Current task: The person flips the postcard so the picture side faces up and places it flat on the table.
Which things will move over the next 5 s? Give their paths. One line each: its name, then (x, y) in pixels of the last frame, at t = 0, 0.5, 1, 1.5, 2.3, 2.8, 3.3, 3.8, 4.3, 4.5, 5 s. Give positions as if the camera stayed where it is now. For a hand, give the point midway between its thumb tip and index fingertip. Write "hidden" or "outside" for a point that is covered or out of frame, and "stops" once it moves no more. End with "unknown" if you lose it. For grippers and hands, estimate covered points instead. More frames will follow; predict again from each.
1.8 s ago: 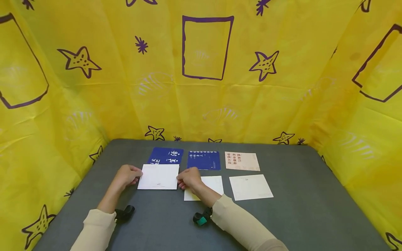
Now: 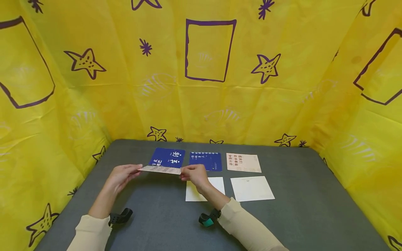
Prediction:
pink postcard with red and grey lettering: (161, 169) (160, 174) (158, 180) (157, 183) stops
left hand: (138, 167) (140, 174) (138, 181) (138, 180) (174, 178) (185, 186) stops
right hand: (177, 172) (177, 173) (174, 182) (178, 180) (208, 174) (218, 181) (219, 182) (221, 183) stops

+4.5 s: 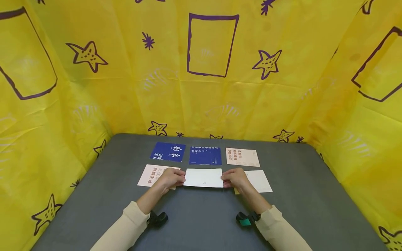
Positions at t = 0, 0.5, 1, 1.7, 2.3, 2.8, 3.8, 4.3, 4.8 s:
white postcard with dark lettering: (203, 178) (205, 177) (207, 173) (206, 170) (206, 170) (206, 173) (206, 175) (205, 178) (205, 181)
left hand: (183, 180) (184, 180) (185, 175) (184, 172) (183, 170) (184, 171) (185, 177) stops
right hand: (219, 179) (220, 179) (222, 175) (223, 172) (224, 170) (222, 171) (222, 175) (221, 178) (221, 180)

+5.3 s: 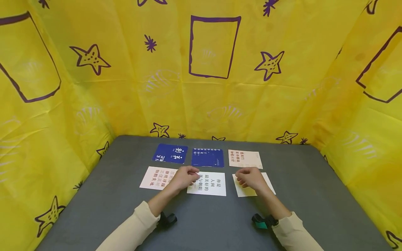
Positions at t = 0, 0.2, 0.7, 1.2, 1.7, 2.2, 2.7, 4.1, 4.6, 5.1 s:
red postcard with white back: (254, 184) (254, 184) (254, 184) (254, 184) (254, 184) (254, 184) (254, 182) (253, 178) (254, 176) (255, 174)
left hand: (198, 176) (205, 178) (223, 176) (237, 185) (237, 184) (237, 187) (235, 185) (235, 179) stops
right hand: (235, 176) (240, 176) (255, 175) (266, 179) (268, 181) (270, 183) (270, 183) (271, 179) (271, 177) (272, 175)

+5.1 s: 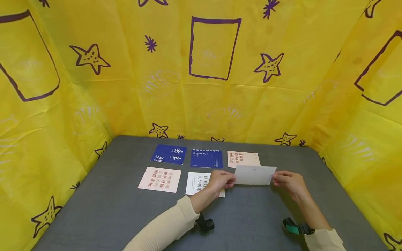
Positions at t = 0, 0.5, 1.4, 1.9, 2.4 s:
red postcard with white back: (254, 175) (257, 177) (255, 181) (254, 184) (252, 186)
right hand: (271, 176) (275, 177) (272, 180) (270, 185) (269, 187)

